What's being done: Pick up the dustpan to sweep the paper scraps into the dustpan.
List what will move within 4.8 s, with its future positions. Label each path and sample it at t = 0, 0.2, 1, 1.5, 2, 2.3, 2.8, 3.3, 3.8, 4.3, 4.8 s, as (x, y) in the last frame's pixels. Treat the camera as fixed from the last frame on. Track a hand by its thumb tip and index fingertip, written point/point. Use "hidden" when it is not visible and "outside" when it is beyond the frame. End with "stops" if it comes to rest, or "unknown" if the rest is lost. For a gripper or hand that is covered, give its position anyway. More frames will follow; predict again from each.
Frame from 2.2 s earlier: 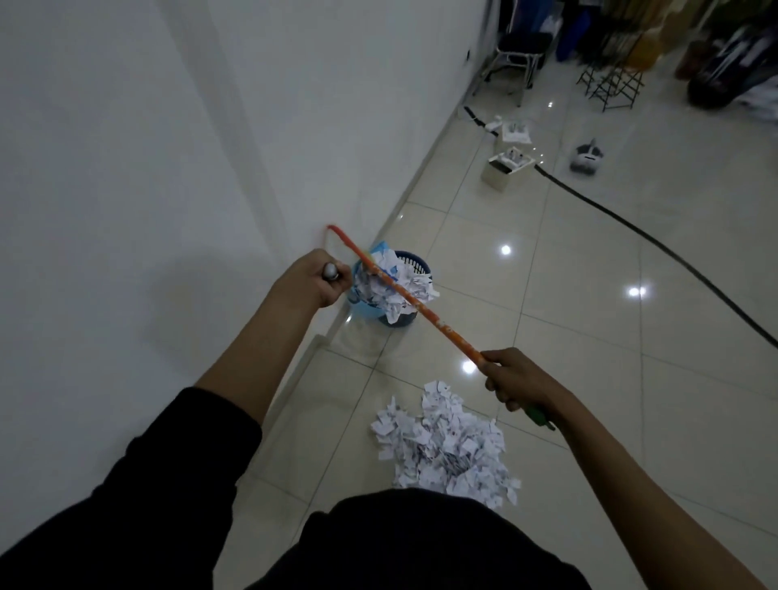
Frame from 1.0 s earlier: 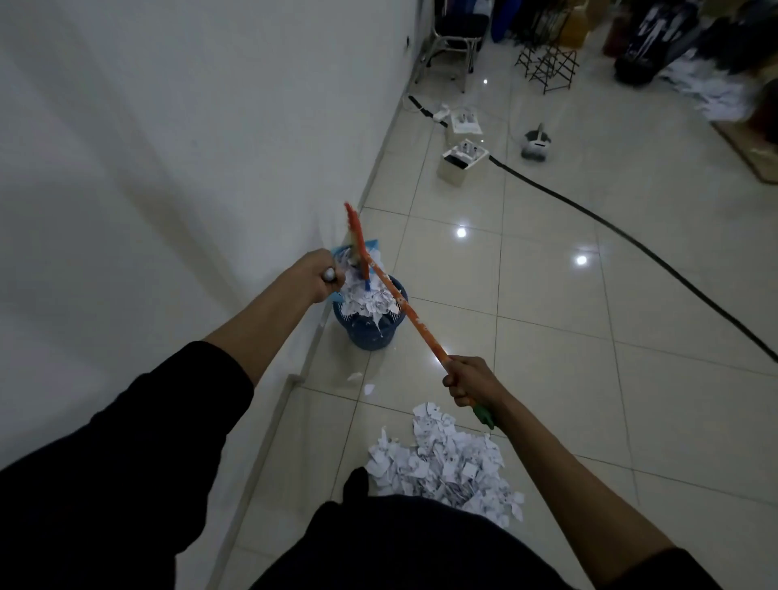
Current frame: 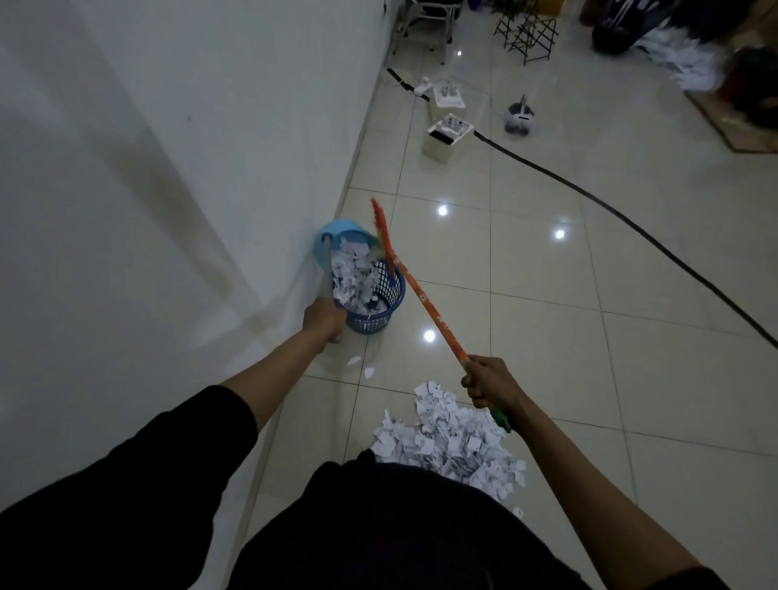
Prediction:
blue long-handled dustpan: (342, 247) (342, 246) (357, 254) (367, 241) (370, 293) (369, 368) (335, 489) (326, 544) (347, 537) (373, 517) (379, 513)
orange broom with multicolored bristles: (423, 298) (428, 303) (449, 307) (467, 317) (490, 360) (491, 420) (434, 437) (391, 422) (439, 496) (466, 437) (450, 485)
pile of white paper scraps: (450, 443) (450, 443) (450, 443) (450, 443) (450, 443) (450, 443) (450, 443) (450, 443) (451, 457) stops
left hand: (339, 316)/(340, 321) (339, 312)/(333, 315) (342, 328)/(342, 328) (337, 329)/(340, 328) (337, 389)/(333, 378) (344, 482)/(344, 473) (321, 589)/(328, 584) outside (305, 589)/(306, 572) (328, 549)/(326, 541) (341, 554)/(347, 544)
right hand: (466, 362)/(456, 367) (471, 363)/(462, 367) (489, 369)/(479, 374) (504, 378)/(496, 382) (535, 419)/(526, 423) (531, 466)/(531, 473) (476, 485)/(483, 492) (436, 446)/(441, 445) (529, 536)/(521, 528) (518, 477)/(519, 483) (507, 531)/(504, 538)

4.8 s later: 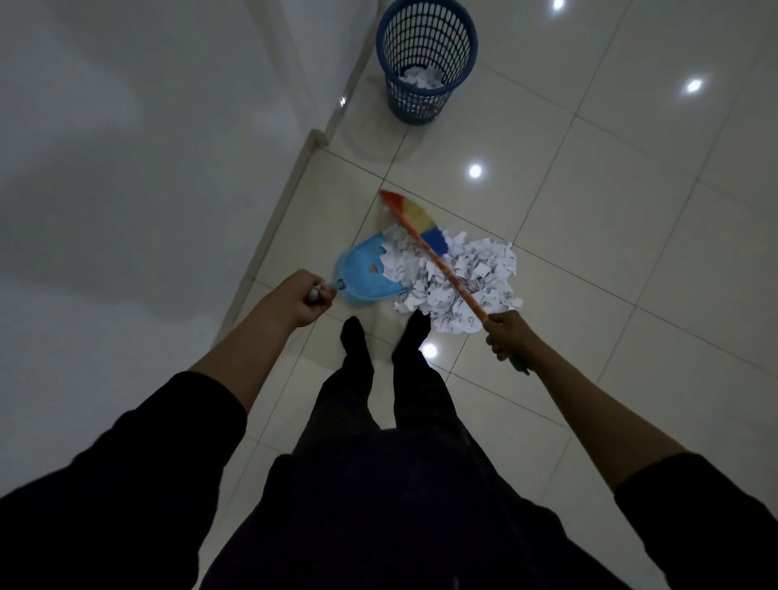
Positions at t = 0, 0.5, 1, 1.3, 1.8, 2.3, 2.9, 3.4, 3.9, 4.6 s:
blue long-handled dustpan: (367, 270) (368, 276) (363, 276) (356, 280) (346, 270) (354, 204) (431, 42) outside outside outside
orange broom with multicolored bristles: (447, 274) (422, 292) (433, 279) (402, 299) (403, 283) (437, 220) (545, 97) (567, 38) outside outside
left hand: (321, 291)/(328, 285) (316, 298)/(323, 289) (318, 299)/(328, 293) (322, 300)/(320, 294) (296, 293)/(302, 284) (269, 220)/(261, 197) (307, 21)/outside outside outside (403, 15)/(390, 23)
right hand: (489, 326)/(483, 332) (478, 350)/(470, 356) (470, 332)/(466, 341) (446, 355)/(446, 362) (454, 343)/(446, 353) (495, 296)/(481, 298) (602, 203)/(577, 212) (594, 154)/(573, 158) (559, 102)/(544, 103) (544, 111)/(536, 110)

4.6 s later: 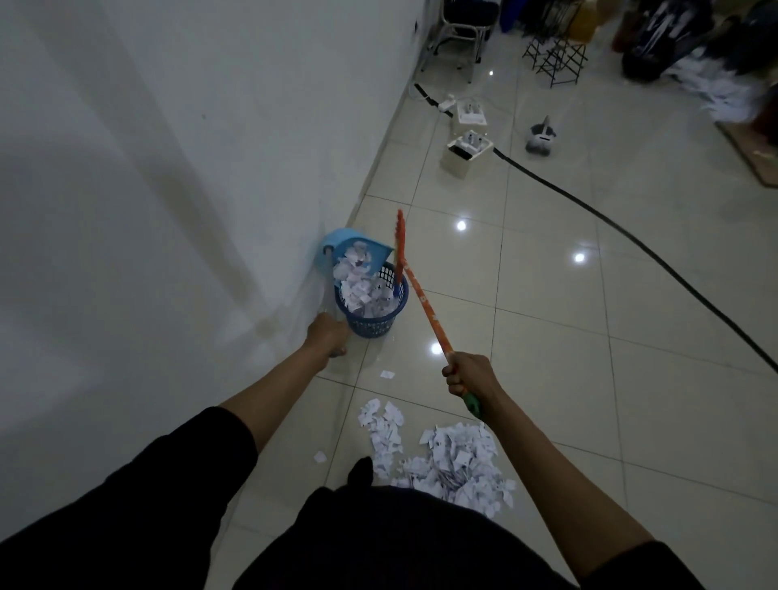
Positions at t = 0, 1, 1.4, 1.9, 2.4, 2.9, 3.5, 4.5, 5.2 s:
blue long-handled dustpan: (354, 254) (357, 251) (357, 254) (352, 282) (368, 296) (384, 327) (351, 454) (331, 572) outside
orange broom with multicolored bristles: (425, 305) (436, 313) (443, 322) (441, 339) (466, 351) (490, 391) (462, 445) (415, 437) (368, 484)
pile of white paper scraps: (455, 464) (455, 464) (455, 464) (455, 464) (455, 464) (455, 464) (455, 464) (455, 464) (412, 536)
left hand: (346, 324)/(339, 325) (343, 324)/(340, 323) (350, 302)/(347, 305) (349, 322)/(353, 318) (354, 342)/(367, 336) (350, 396)/(360, 389) (310, 540)/(315, 529) outside outside
right hand: (450, 363)/(445, 361) (467, 368)/(459, 375) (487, 390)/(479, 390) (494, 405)/(489, 411) (514, 419)/(504, 420) (528, 453)/(521, 459) (508, 507)/(503, 516) (449, 473)/(454, 475) (437, 515)/(443, 517)

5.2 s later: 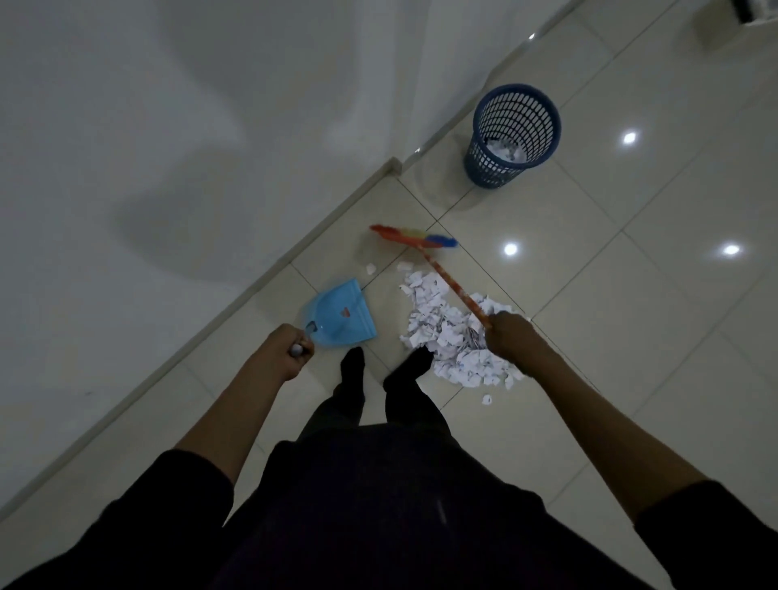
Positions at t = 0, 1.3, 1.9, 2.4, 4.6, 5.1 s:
blue long-handled dustpan: (339, 315) (394, 323) (422, 323) (430, 320) (394, 334) (384, 333)
orange broom with multicolored bristles: (444, 275) (481, 325) (455, 359) (487, 366) (501, 332) (446, 315)
pile of white paper scraps: (457, 333) (469, 339) (484, 345) (480, 345) (473, 348) (469, 348)
left hand: (297, 349)/(300, 335) (369, 330)/(380, 326) (397, 334)/(409, 325) (396, 334)/(410, 330) (353, 346)/(361, 341) (343, 352)/(352, 344)
right hand: (490, 332)/(493, 337) (512, 383)/(509, 385) (475, 430)/(473, 433) (506, 446)/(494, 451) (534, 398)/(538, 396) (485, 367)/(487, 356)

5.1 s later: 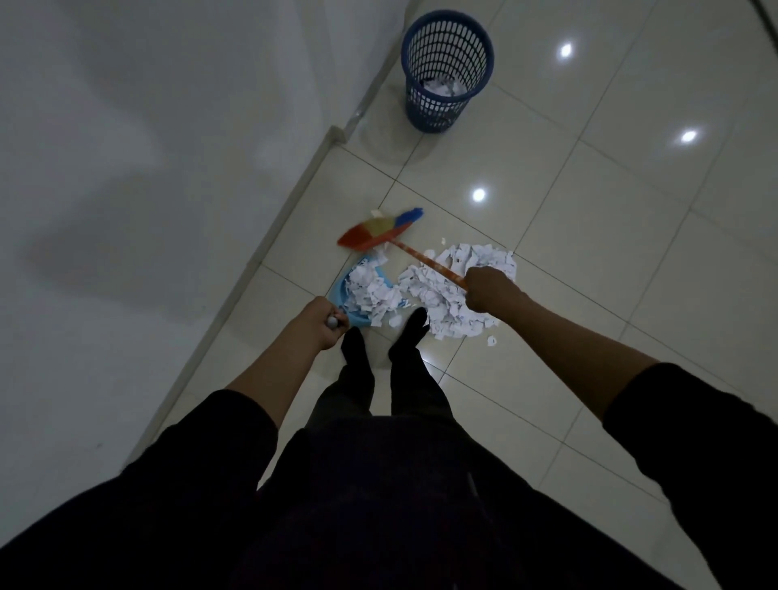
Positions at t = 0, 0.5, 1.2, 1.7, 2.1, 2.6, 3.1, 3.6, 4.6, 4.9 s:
blue long-handled dustpan: (363, 292) (366, 283) (400, 268) (389, 255) (387, 257) (385, 255) (386, 237) (388, 214) outside outside
orange broom with multicolored bristles: (422, 258) (474, 279) (455, 302) (465, 265) (444, 268) (466, 273) (430, 276) (438, 235) (579, 32) (576, 25)
pile of white paper scraps: (457, 290) (462, 292) (474, 290) (471, 290) (473, 288) (472, 287) (478, 287) stops
left hand: (327, 323)/(334, 312) (329, 302)/(333, 290) (363, 279)/(372, 267) (353, 271)/(358, 262) (352, 263)/(357, 259) (338, 276)/(342, 268) unknown
right hand: (473, 298)/(473, 287) (540, 330)/(538, 335) (493, 363)/(491, 365) (510, 329)/(499, 333) (479, 317)/(477, 323) (511, 335)/(502, 338) (471, 326)/(472, 330) (487, 293)/(481, 305) (612, 133)/(592, 136) (598, 121)/(578, 127)

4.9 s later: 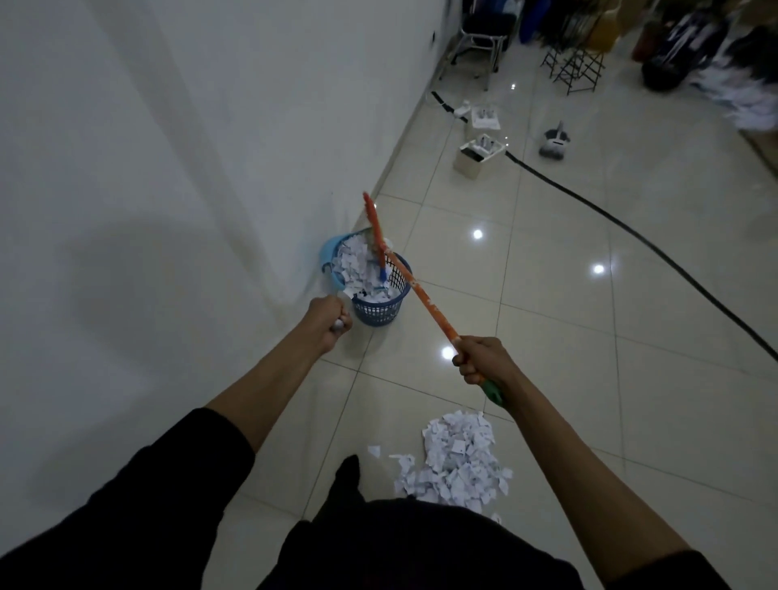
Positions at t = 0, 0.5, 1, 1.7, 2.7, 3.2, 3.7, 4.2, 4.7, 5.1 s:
blue long-handled dustpan: (353, 262) (346, 231) (346, 227) (353, 234) (346, 225) (341, 216) (363, 229) (377, 283) (370, 355) (321, 451)
orange broom with multicolored bristles: (421, 293) (417, 266) (430, 280) (412, 288) (419, 292) (421, 315) (456, 334) (466, 388) (451, 448) (422, 497)
left hand: (336, 316)/(348, 305) (332, 293)/(338, 292) (331, 285)/(330, 287) (338, 283)/(346, 285) (337, 275)/(330, 276) (328, 285)/(326, 284) (335, 316)/(332, 314) (340, 384)/(344, 378) (317, 467)/(321, 455) (283, 555)/(289, 550)
right hand: (459, 344)/(449, 347) (447, 316)/(440, 319) (465, 335)/(462, 336) (450, 338)/(449, 339) (456, 346)/(456, 341) (461, 379)/(459, 386) (489, 400)/(484, 405) (495, 441)/(494, 449) (488, 504)/(491, 511) (468, 572)/(469, 567)

